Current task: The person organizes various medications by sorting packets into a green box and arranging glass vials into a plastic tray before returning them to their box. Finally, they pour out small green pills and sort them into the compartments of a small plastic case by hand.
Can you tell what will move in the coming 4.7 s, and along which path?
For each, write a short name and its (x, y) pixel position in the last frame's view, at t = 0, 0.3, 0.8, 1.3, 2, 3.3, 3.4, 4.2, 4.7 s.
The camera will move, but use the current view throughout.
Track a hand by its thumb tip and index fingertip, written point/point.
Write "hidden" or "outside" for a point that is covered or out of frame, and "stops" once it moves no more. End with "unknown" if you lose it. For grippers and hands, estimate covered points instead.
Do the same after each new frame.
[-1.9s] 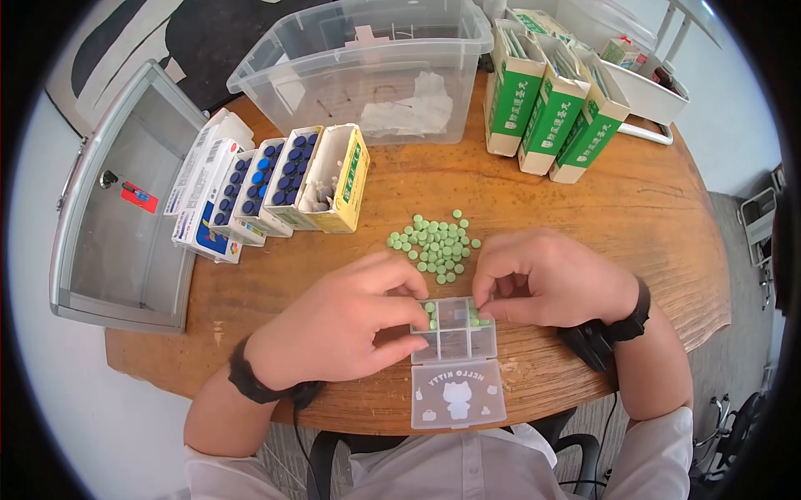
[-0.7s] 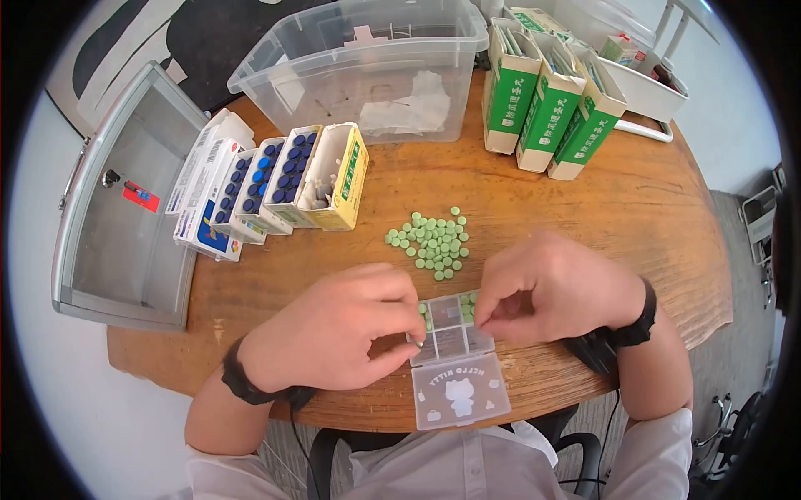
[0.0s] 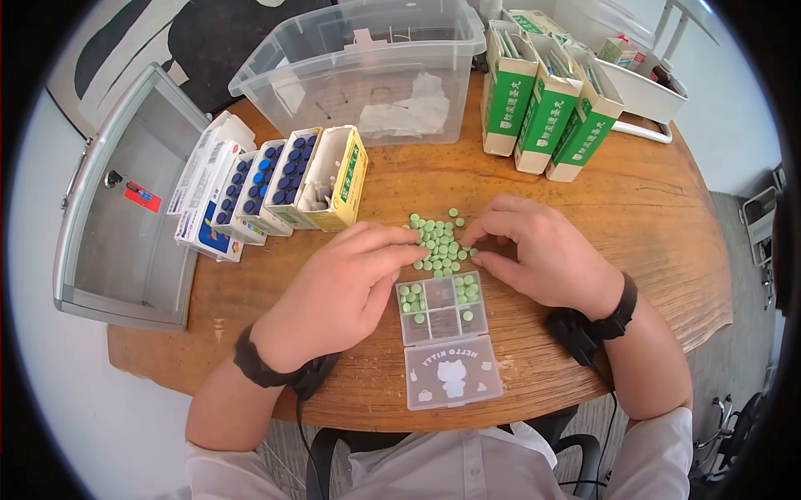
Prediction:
left hand: (394, 274)/(416, 256) (388, 277)/(411, 261) (378, 277)/(383, 268) (387, 280)/(398, 268) (376, 287)/(385, 276) (406, 344)/(403, 336) (401, 334)/(404, 322) (371, 274)/(378, 266) (386, 280)/(396, 268)
right hand: (482, 260)/(473, 239) (483, 260)/(477, 243) (488, 266)/(490, 257) (481, 264)/(469, 253) (493, 269)/(491, 260) (482, 314)/(470, 300) (484, 285)/(471, 270) (491, 265)/(491, 256) (484, 257)/(462, 236)

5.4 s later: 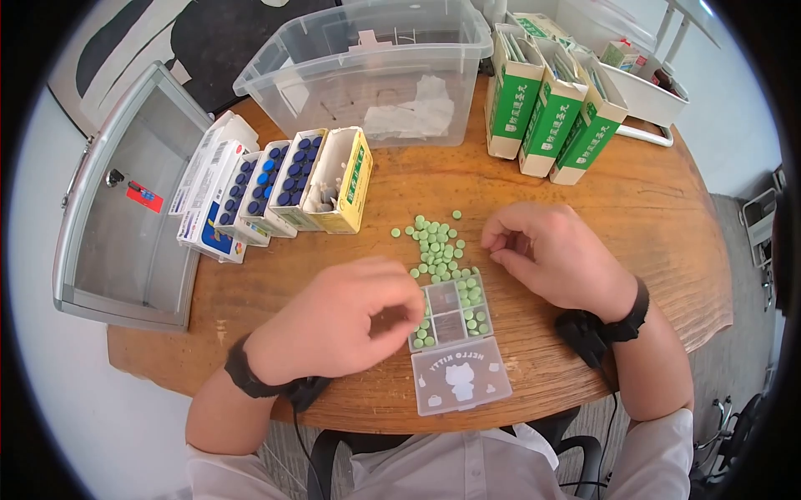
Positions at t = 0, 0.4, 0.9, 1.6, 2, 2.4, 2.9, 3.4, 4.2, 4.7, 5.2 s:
left hand: (405, 328)/(404, 324) (393, 289)/(410, 278) (395, 286)/(403, 278) (405, 310)/(423, 298) (394, 285)/(404, 276) (393, 279)/(395, 273) (400, 305)/(404, 301) (395, 290)/(420, 273) (406, 346)/(416, 342) (399, 299)/(424, 288) (400, 293)/(404, 285)
right hand: (504, 252)/(495, 241) (495, 280)/(485, 271) (509, 268)/(505, 254) (491, 310)/(480, 297) (492, 268)/(480, 255) (496, 262)/(496, 252) (502, 265)/(500, 251) (489, 269)/(473, 260) (493, 333)/(483, 326) (484, 274)/(460, 264) (483, 283)/(462, 282)

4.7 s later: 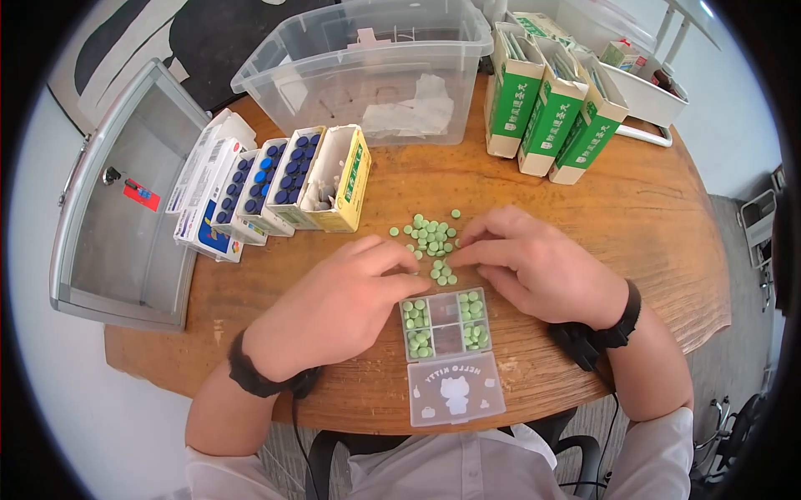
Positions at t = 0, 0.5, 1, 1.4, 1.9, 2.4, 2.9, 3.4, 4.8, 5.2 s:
left hand: (397, 298)/(423, 288) (399, 292)/(403, 284) (395, 292)/(392, 285) (390, 290)/(391, 284) (388, 294)/(406, 279) (392, 284)/(394, 271) (412, 362)/(412, 351) (392, 301)/(403, 292) (394, 297)/(427, 289) (401, 298)/(411, 289)
right hand: (483, 274)/(459, 263) (482, 282)/(461, 281) (483, 283)/(474, 276) (493, 275)/(489, 268) (484, 291)/(465, 289) (485, 290)/(482, 281) (489, 348)/(479, 339) (488, 264)/(470, 249) (480, 267)/(452, 251) (493, 260)/(482, 249)

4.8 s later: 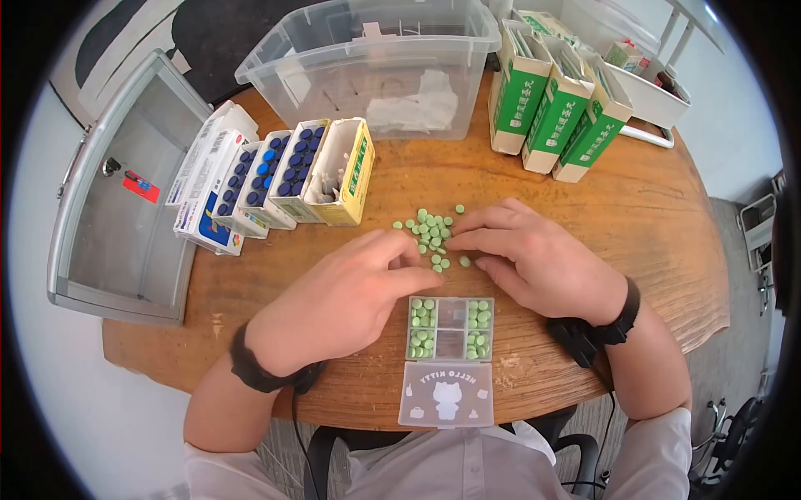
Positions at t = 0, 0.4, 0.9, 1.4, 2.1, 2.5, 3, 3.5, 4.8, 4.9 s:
small green pill: (464, 261) (464, 261) (464, 261) (464, 261) (464, 261) (480, 277) (471, 291) (461, 306) hidden hidden
left hand: (398, 292)/(431, 284) (404, 292)/(415, 284) (413, 344)/(422, 338) (412, 437)/(487, 332) (399, 285)/(432, 259) (404, 286)/(415, 276) (441, 353)/(454, 352) (405, 284)/(409, 273) (408, 248)/(414, 236) (409, 248)/(417, 239)
right hand: (484, 263)/(456, 246) (497, 256)/(486, 245) (494, 334)/(487, 330) (494, 347)/(483, 295) (493, 274)/(477, 254) (490, 280)/(490, 271) (478, 293)/(468, 286) (489, 273)/(480, 261) (461, 274)/(470, 261) (461, 276)/(469, 264)

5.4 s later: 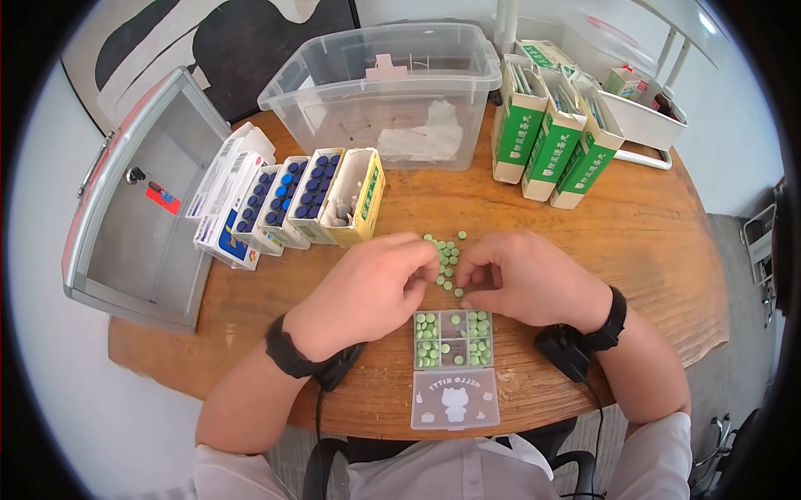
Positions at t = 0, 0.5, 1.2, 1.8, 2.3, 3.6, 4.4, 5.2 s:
left hand: (421, 283)/(422, 275) (435, 352)/(436, 346) (421, 282)/(430, 269) (450, 354)/(451, 345) (419, 288)/(423, 277) (433, 313)/(437, 306) (422, 289)/(428, 278) (439, 306)/(445, 296)
right hand: (471, 298)/(472, 286) (469, 298)/(470, 288) (476, 270)/(464, 255) (465, 309)/(453, 296) (476, 280)/(470, 271) (472, 301)/(469, 288) (475, 286)/(470, 277) (474, 298)/(465, 290)

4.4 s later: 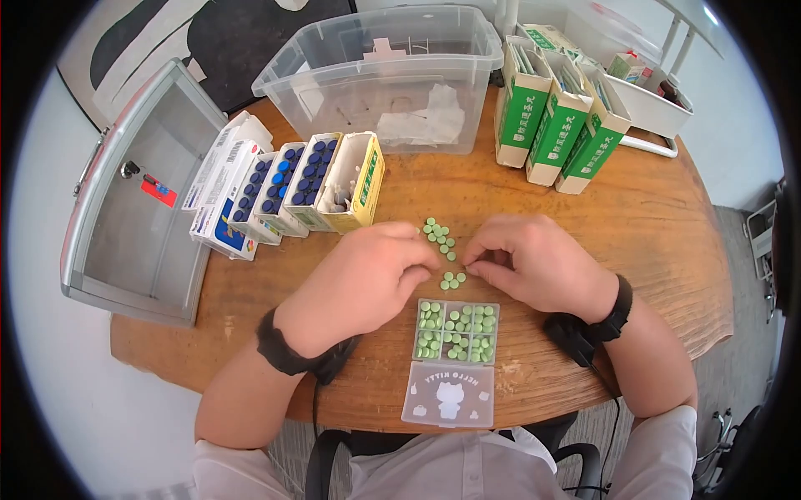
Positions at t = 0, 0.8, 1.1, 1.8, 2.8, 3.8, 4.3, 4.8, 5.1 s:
clear Hello Kitty pill case: (452, 364) (452, 364) (452, 364) (452, 364) (452, 364) (452, 364) (453, 356) (440, 333) (440, 333)
left hand: (424, 277)/(430, 266) (441, 294)/(447, 284) (431, 289)/(430, 279) (442, 291)/(448, 277) (426, 318)/(425, 301) (423, 289)/(426, 277) (448, 354)/(467, 297) (406, 250)/(424, 230) (402, 252)/(413, 241)
right hand: (479, 273)/(473, 264) (478, 286)/(468, 278) (478, 281)/(472, 272) (480, 287)/(475, 278) (472, 285)/(455, 276) (468, 310)/(464, 302) (479, 265)/(467, 254) (464, 255)/(454, 244) (465, 257)/(460, 247)

